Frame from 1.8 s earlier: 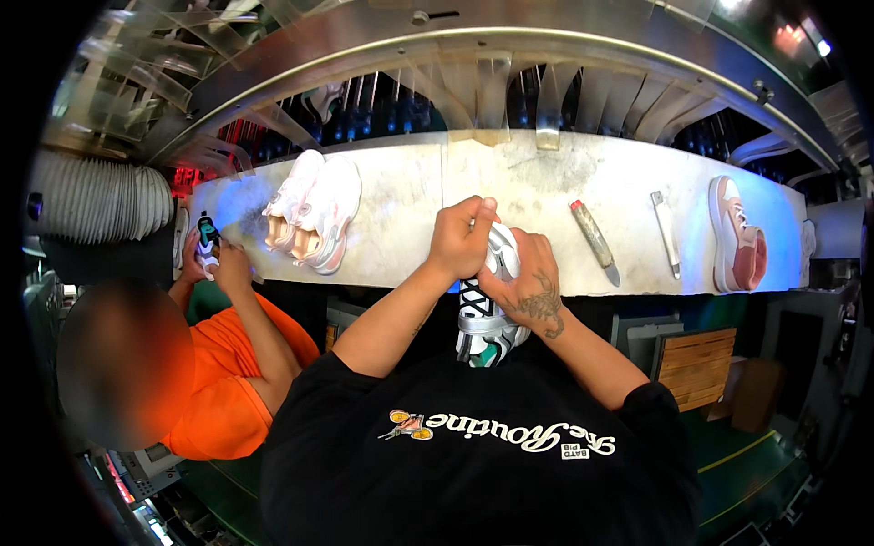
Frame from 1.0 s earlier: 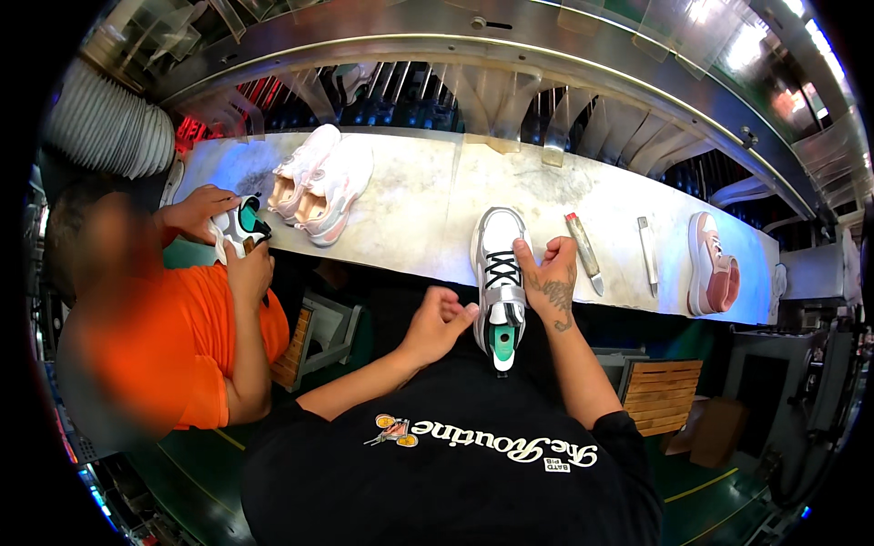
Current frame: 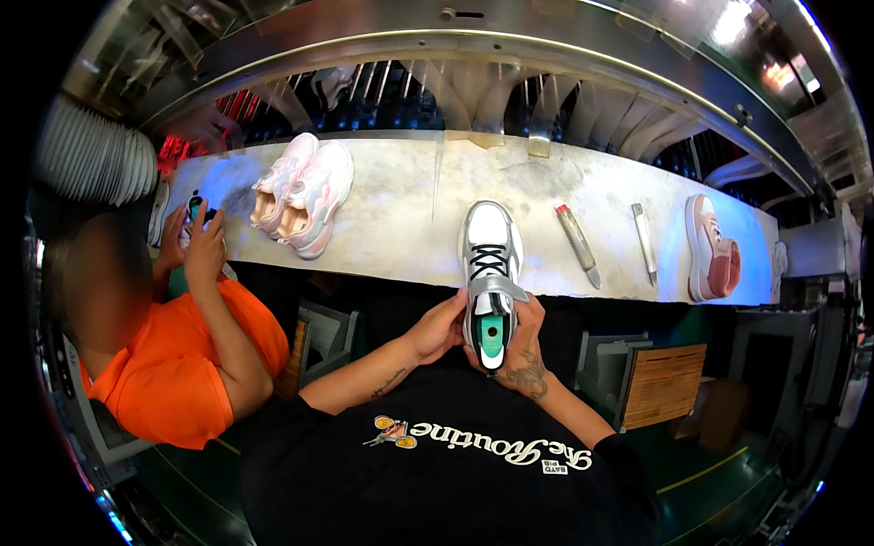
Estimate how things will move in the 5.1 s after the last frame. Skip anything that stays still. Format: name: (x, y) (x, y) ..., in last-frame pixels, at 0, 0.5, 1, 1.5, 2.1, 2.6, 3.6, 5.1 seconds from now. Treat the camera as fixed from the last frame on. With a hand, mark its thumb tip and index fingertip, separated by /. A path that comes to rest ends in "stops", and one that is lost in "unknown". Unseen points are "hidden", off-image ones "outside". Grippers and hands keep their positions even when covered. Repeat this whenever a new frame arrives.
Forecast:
white and grey sneaker with black laces on a green last: (489, 283) (538, 267) (549, 264) (521, 270) (546, 282) hidden hidden hidden
white shoe sole: hidden hidden hidden hidden outside outside outside (512, 368)
left hand: (460, 287)/(488, 300) (493, 252)/(487, 230) (513, 247)/(501, 233) (451, 177)/(472, 190) (481, 195)/(502, 204) (589, 236)/(599, 207) (372, 61)/(356, 51) (451, 307)/(456, 262)
right hand: (470, 347)/(509, 296) (558, 299)/(576, 255) (567, 287)/(583, 271) (525, 313)/(561, 265) (546, 335)/(574, 299) (838, 177)/(853, 171) (590, 20)/outside (527, 343)/(520, 327)

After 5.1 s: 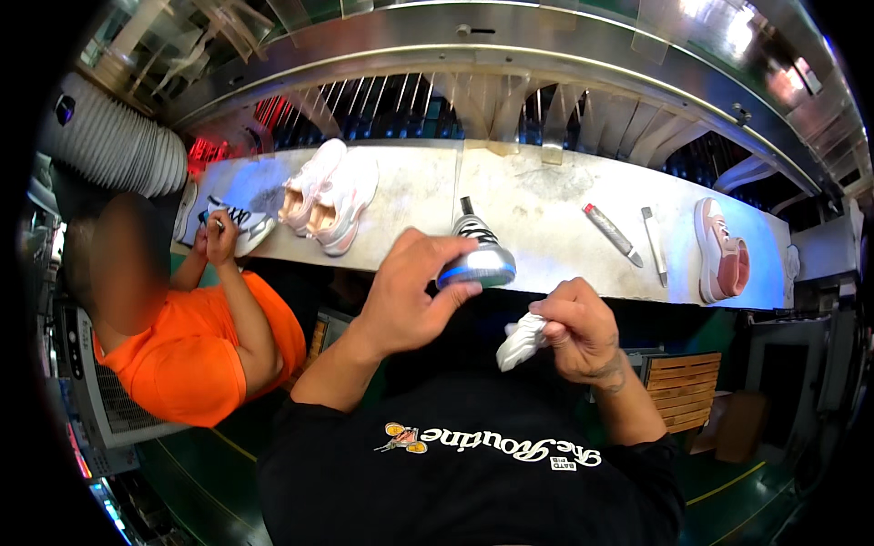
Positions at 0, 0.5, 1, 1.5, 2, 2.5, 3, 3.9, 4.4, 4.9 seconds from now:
white and grey sneaker upper on a green last: (475, 250) (486, 258) (505, 280) (505, 275) (505, 275) (506, 279) (496, 287) (504, 283) (518, 282) (530, 279)
white shoe sole: (523, 340) (487, 357) (499, 353) (495, 341) (498, 338) (493, 341) (486, 340) (499, 333) (512, 325) (523, 320)
left hand: (468, 291)/(473, 247) (470, 309)/(484, 267) (509, 370)/(491, 347) (501, 352)/(480, 332) (499, 341)/(478, 327) (503, 349)/(481, 318) (514, 361)/(482, 330) (527, 355)/(496, 324) (528, 352)/(497, 304) (525, 346)/(507, 306)
right hand: (539, 325)/(532, 310) (524, 342)/(530, 325) (517, 359)/(536, 338) (507, 345)/(524, 333) (506, 340)/(523, 333) (518, 340)/(544, 308) (525, 340)/(519, 306) (539, 331)/(533, 296) (535, 350)/(555, 296) (582, 350)/(581, 295)

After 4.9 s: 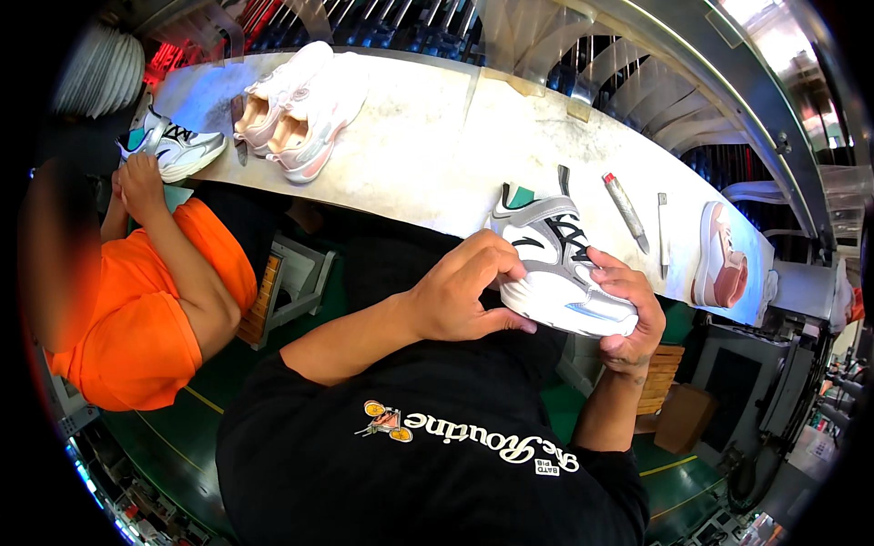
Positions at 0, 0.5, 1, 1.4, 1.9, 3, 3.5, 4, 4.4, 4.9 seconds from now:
white and grey sneaker upper on a green last: (549, 253) (553, 249) (553, 254) (553, 273) (554, 287) (528, 285) (446, 243) (481, 243) (504, 243) (526, 231)
white shoe sole: (546, 308) (551, 307) (550, 314) (536, 331) (530, 343) (501, 355) (432, 300) (473, 303) (493, 306) (540, 316)
left hand: (528, 329)/(516, 280) (518, 309)/(520, 276) (510, 305)/(517, 278) (528, 315)/(565, 255) (536, 312)/(568, 268) (508, 304)/(509, 252) (410, 197)/(446, 188) (471, 308)/(480, 210) (499, 313)/(517, 254) (566, 317)/(570, 271)
right hand: (602, 351)/(603, 283) (619, 352)/(612, 283) (600, 364)/(607, 293) (569, 382)/(574, 307) (564, 373)/(579, 311) (511, 378)/(574, 293) (459, 334)/(497, 269) (470, 315)/(514, 271) (469, 315)/(512, 274) (494, 327)/(533, 292)

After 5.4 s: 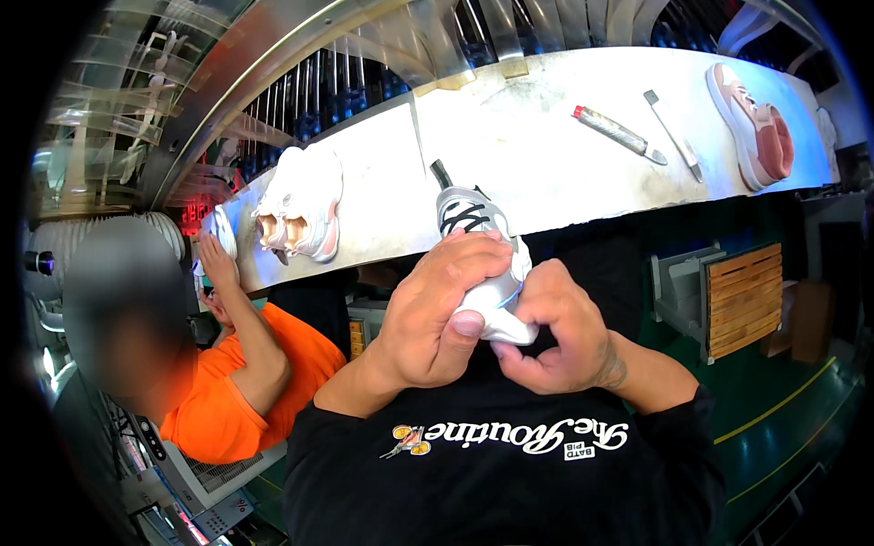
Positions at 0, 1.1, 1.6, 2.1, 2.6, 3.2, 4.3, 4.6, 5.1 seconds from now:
white and grey sneaker upper on a green last: (478, 239) (466, 240) (457, 242) (448, 241) (432, 227) (423, 227) (442, 264) (447, 267) (464, 266)
white shoe sole: (508, 325) (464, 324) (464, 321) (450, 315) (424, 282) (413, 280) (448, 323) (448, 332) (453, 342)
left hand: (478, 318)/(502, 260) (455, 353)/(462, 277) (447, 345)/(450, 288) (455, 349)/(434, 283) (430, 306)/(373, 240) (423, 299)/(368, 244) (456, 358)/(411, 283) (472, 361)/(425, 299) (495, 370)/(452, 300)
right hand: (501, 340)/(512, 320) (469, 338)/(493, 298) (467, 346)/(486, 284) (457, 336)/(462, 277) (434, 299)/(440, 261) (434, 290)/(438, 245) (460, 340)/(434, 245) (460, 342)/(439, 256) (465, 356)/(456, 268)

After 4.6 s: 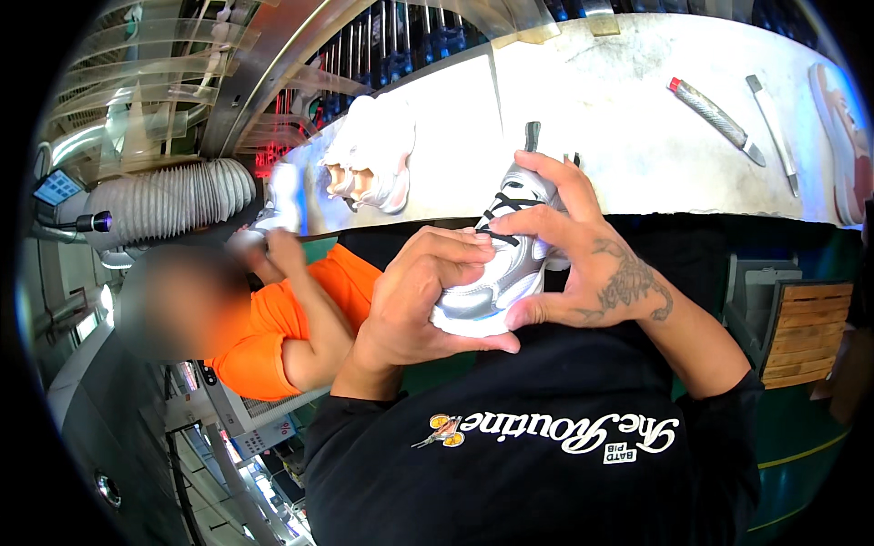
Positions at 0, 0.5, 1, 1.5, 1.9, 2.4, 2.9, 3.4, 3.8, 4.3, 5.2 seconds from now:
white and grey sneaker upper on a green last: (508, 243) (525, 246) (585, 246) (602, 244) (642, 248) (638, 253) (568, 224) (579, 226) (576, 227) (574, 220) (573, 220)
white shoe sole: (497, 314) (500, 326) (574, 319) (595, 323) (625, 314) (623, 316) (570, 285) (587, 284) stops
left hand: (517, 348)/(475, 278) (538, 362)/(503, 285) (576, 326)/(557, 266) (606, 322)/(586, 283) (625, 290)/(621, 249) (620, 289)/(625, 257) (566, 264)/(551, 231) (575, 267)/(569, 234) (581, 271)/(570, 237) (578, 270)/(573, 240) (575, 263)/(577, 242)
right hand: (509, 325)/(501, 229) (510, 342)/(517, 246) (606, 348)/(619, 277) (615, 357)/(643, 280) (648, 365)/(668, 270) (653, 354)/(675, 261) (597, 316)/(614, 203) (600, 323)/(637, 207) (602, 306)/(638, 210) (586, 316)/(641, 207) (588, 278)/(635, 203)

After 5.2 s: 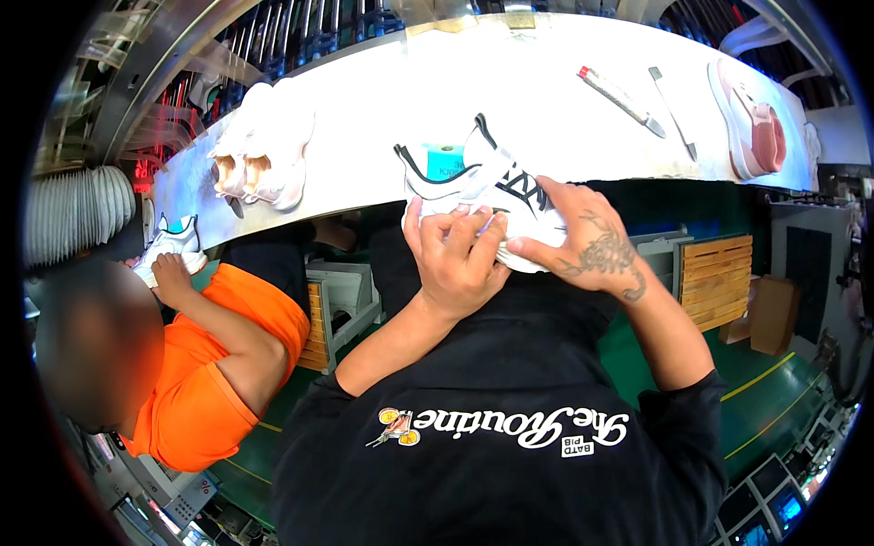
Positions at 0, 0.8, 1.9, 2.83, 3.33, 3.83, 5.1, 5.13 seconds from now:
white and grey sneaker upper on a green last: (489, 198) (495, 202) (495, 198) (514, 145) (541, 136) (540, 171) (526, 179) (524, 176)
white shoe sole: (513, 259) (506, 265) (504, 252) (519, 184) (540, 182) (539, 222) stops
left hand: (492, 242)/(497, 218) (498, 245)/(488, 223) (502, 241)/(480, 210) unknown
right hand: (513, 252)/(548, 179) (541, 286)/(551, 191) (544, 274)/(547, 192) (526, 211)/(564, 148) (520, 222)/(556, 153) (578, 260)/(594, 186) (576, 267)/(608, 181) (574, 267)/(607, 181)

